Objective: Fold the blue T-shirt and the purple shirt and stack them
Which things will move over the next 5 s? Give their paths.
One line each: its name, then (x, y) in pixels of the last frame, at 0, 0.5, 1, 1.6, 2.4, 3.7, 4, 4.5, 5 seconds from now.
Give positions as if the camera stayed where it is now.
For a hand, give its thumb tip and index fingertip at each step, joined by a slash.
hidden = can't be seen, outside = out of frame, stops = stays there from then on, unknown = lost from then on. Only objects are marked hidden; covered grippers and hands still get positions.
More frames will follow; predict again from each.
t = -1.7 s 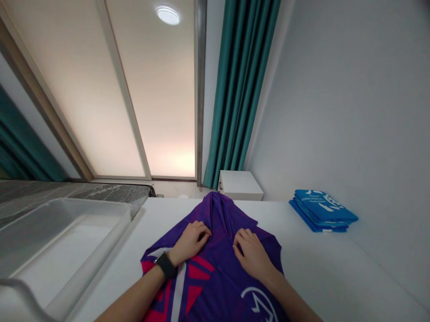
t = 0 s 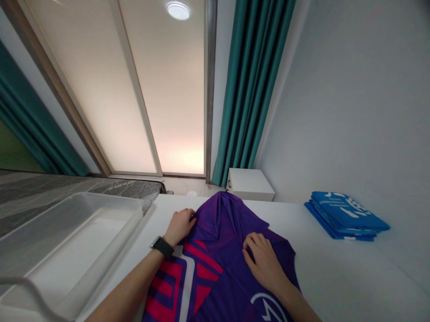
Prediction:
purple shirt with pink and white pattern: (220, 267) (225, 264) (225, 260) (223, 241) (223, 251) (222, 257) stops
left hand: (194, 219)/(195, 218) (197, 218)/(195, 223) (194, 212)/(191, 216) (183, 171)/(184, 170) (177, 185)/(177, 189) (171, 213)/(171, 216) (173, 214)/(174, 215) (170, 214)/(170, 215) (170, 215)/(171, 216)
right hand: (247, 249)/(245, 252) (270, 227)/(264, 225) (266, 215)/(267, 219) (275, 176)/(274, 175) (272, 197)/(271, 196) (278, 224)/(274, 220) stops

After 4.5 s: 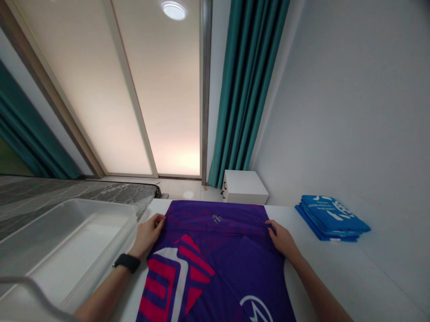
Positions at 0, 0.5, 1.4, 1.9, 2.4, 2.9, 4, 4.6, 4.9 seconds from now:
purple shirt with pink and white pattern: (216, 263) (216, 263) (216, 263) (216, 259) (216, 255) stops
left hand: (164, 220)/(165, 221) (164, 221)/(165, 222) (165, 222)/(166, 222) (159, 218)/(164, 221) (156, 218)/(162, 219) (170, 209)/(171, 203) (170, 202)/(173, 204) stops
right hand: (270, 228)/(264, 225) (271, 228)/(265, 224) (261, 226)/(257, 222) (178, 237)/(169, 232) (172, 228)/(165, 220) (184, 213)/(176, 206) (164, 245)/(155, 237) (161, 248)/(160, 232) (163, 244)/(164, 227)

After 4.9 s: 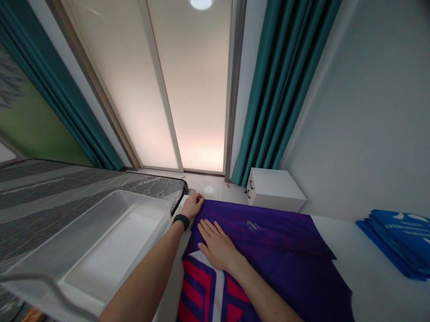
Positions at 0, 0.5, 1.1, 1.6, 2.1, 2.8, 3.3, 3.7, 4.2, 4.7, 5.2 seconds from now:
purple shirt with pink and white pattern: (256, 266) (258, 270) (256, 280) (256, 282) (254, 282) (255, 276) stops
left hand: (202, 199)/(203, 201) (201, 199)/(202, 200) (210, 213)/(210, 215) (217, 232)/(216, 238) (224, 235)/(223, 239) (282, 247)/(281, 247) stops
right hand: (198, 245)/(197, 226) (219, 239)/(216, 223) (270, 254)/(261, 242) (278, 258)/(264, 246) (289, 257)/(275, 247) (332, 250)/(334, 254) (338, 253)/(336, 256) (336, 253)/(335, 257) stops

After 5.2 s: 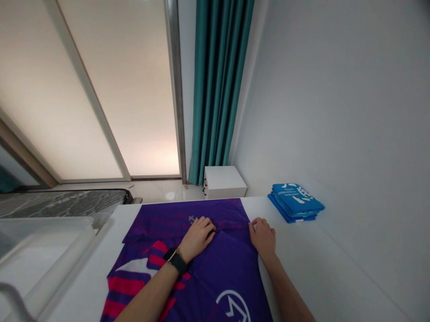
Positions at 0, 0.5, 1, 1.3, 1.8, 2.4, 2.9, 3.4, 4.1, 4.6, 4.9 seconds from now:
left hand: (214, 232)/(216, 233) (214, 232)/(215, 233) (214, 232)/(216, 233) (214, 232)/(216, 232) (215, 232)/(217, 230) (167, 219)/(168, 207) (155, 217)/(153, 206) (142, 207)/(146, 206) stops
right hand: (252, 223)/(253, 225) (249, 223)/(252, 225) (248, 221)/(247, 222) (251, 222)/(248, 220) (250, 223)/(247, 218) (216, 210)/(215, 201) (224, 210)/(229, 200) (234, 202)/(233, 198) (239, 201)/(236, 199) stops

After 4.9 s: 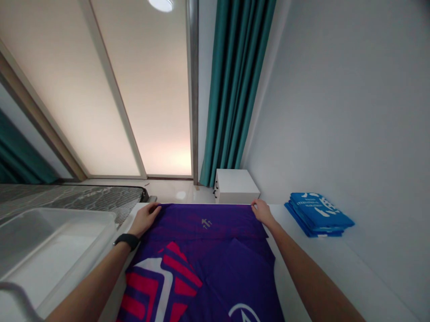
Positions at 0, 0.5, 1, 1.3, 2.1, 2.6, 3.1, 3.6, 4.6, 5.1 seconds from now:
purple shirt with pink and white pattern: (204, 266) (206, 267) (207, 264) (206, 260) (205, 286) (204, 316) (206, 312) (205, 316) (204, 316) outside
left hand: (162, 207)/(162, 208) (161, 206)/(160, 207) (164, 203)/(158, 204) (164, 198)/(159, 200) (143, 209)/(140, 211) (126, 265)/(129, 263) (121, 286)/(129, 286) (123, 285)/(120, 286) (126, 286)/(127, 283) (118, 284)/(123, 285)
right hand: (253, 206)/(251, 206) (254, 209)/(251, 210) (251, 204)/(250, 202) (252, 202)/(252, 201) (266, 212)/(266, 210) (278, 255)/(273, 253) (282, 274)/(274, 269) (280, 270)/(279, 262) (281, 275)/(277, 264) (199, 290)/(194, 293)

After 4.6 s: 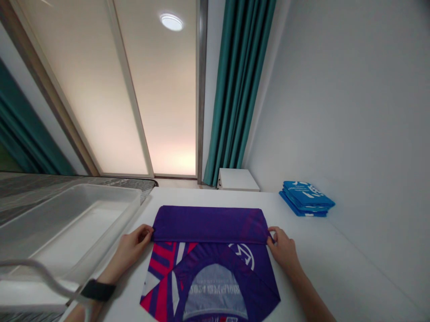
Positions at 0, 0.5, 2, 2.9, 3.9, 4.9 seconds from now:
purple shirt with pink and white pattern: (210, 259) (210, 257) (204, 248) (209, 247) (213, 250) (213, 253)
right hand: (270, 238)/(268, 232) (207, 237)/(204, 239) (159, 223)/(158, 226) (164, 228)/(161, 219) (175, 224)/(182, 210) (196, 220)/(202, 207)

